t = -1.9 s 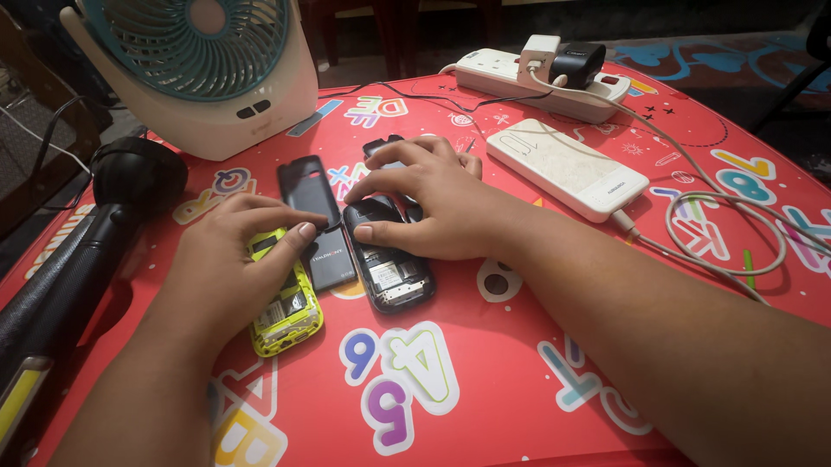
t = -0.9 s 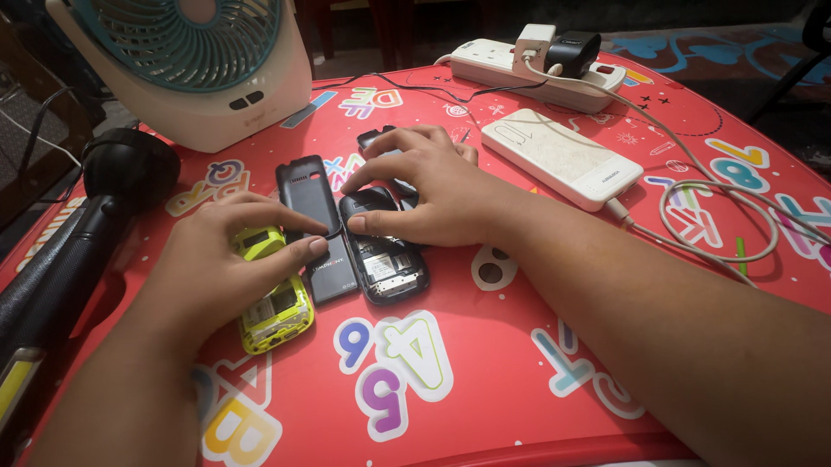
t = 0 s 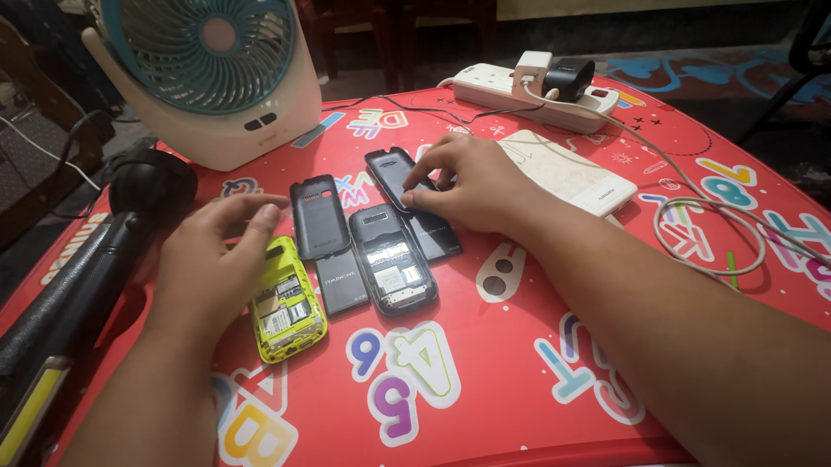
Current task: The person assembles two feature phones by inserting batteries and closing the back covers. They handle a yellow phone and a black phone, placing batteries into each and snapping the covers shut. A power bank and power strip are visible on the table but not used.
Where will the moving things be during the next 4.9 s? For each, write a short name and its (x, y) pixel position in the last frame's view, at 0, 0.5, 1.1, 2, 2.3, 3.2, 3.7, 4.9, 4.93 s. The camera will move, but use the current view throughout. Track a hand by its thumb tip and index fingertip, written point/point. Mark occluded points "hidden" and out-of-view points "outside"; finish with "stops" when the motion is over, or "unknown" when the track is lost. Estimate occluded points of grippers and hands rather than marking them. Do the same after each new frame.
white and blue desk fan: (217, 78) (217, 78) (217, 78) (217, 78) (217, 78) (212, 70) (237, 68) (249, 68) (249, 68)
left hand: (273, 211)/(280, 203) (240, 195)/(258, 199) (187, 187)/(214, 200) (117, 319)/(66, 297) (138, 324)/(73, 313) (179, 98)/(159, 74) (149, 66)/(170, 89) (253, 131)/(231, 116) (250, 134)/(232, 117)
right hand: (409, 201)/(410, 185) (415, 165)/(423, 170) (451, 138)/(464, 133) (563, 243)/(548, 180) (559, 242)/(547, 183) (556, 244)/(537, 185) (564, 241)/(547, 180) (457, 259)/(450, 232) (457, 258)/(451, 232)

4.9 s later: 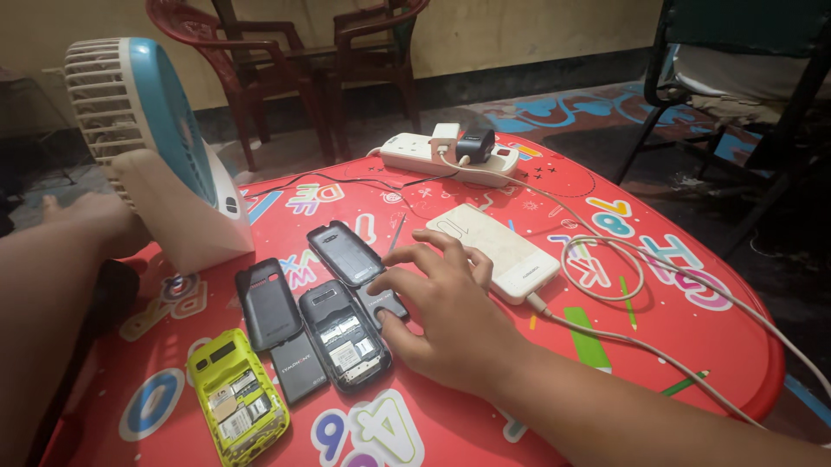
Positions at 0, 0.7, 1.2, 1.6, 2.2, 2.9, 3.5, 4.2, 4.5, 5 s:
white and blue desk fan: (164, 156) (164, 156) (159, 159) (152, 159) (146, 157) (149, 161) (132, 194) stops
thin black charging cable: (331, 178) (126, 229) (86, 244) outside outside outside outside outside outside outside
left hand: (171, 219)/(148, 204) (113, 200)/(91, 195) (173, 172)/(42, 125) (134, 188)/(86, 127) (85, 199)/(56, 151) (66, 157)/(10, 132) (261, 324)/(245, 301) (254, 333)/(244, 318) (254, 335)/(245, 328) (277, 351)/(269, 324)
right hand: (387, 321)/(379, 298) (388, 315)/(384, 297) (381, 317)/(377, 304) (385, 309)/(383, 295) (383, 303)/(386, 283) (390, 307)/(391, 306) (271, 341)/(259, 323) (287, 340)/(278, 323) (287, 341)/(282, 325) (290, 329)/(289, 324)

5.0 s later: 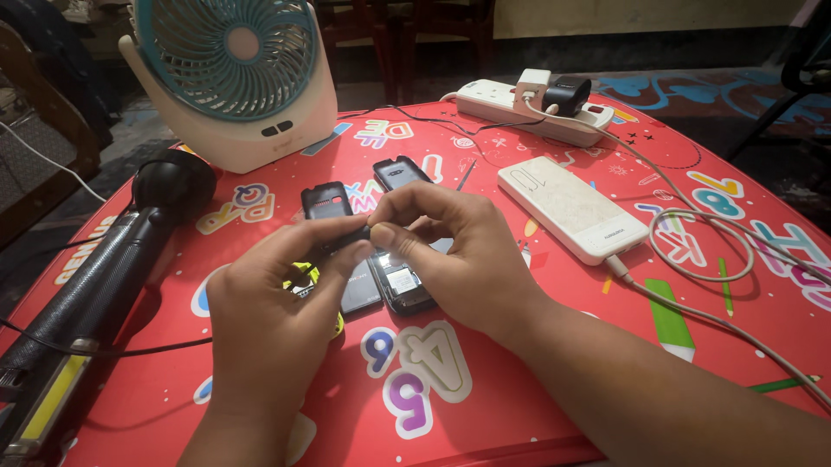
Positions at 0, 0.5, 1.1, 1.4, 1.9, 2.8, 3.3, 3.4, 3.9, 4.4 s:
thin black charging cable: (149, 350) (151, 345) (156, 354) (157, 354) (152, 343) (146, 336) (336, 312) (337, 313) (151, 310) (335, 205)
left hand: (363, 251)/(358, 224) (361, 232)/(357, 233) (333, 222)/(338, 224) (343, 229)/(352, 219) (339, 233)/(335, 220) (363, 217)/(360, 197) (313, 210)/(315, 206) (304, 210)/(306, 206) (322, 209)/(329, 205) (306, 221)/(308, 216)
right hand: (378, 231)/(376, 228) (378, 217)/(380, 224) (380, 219)/(371, 206) (375, 226)/(370, 215) (380, 216)/(378, 204) (369, 235)/(345, 220) (361, 247)/(342, 235) (362, 245)/(348, 241) (381, 218)/(368, 230) (375, 219)/(379, 204)

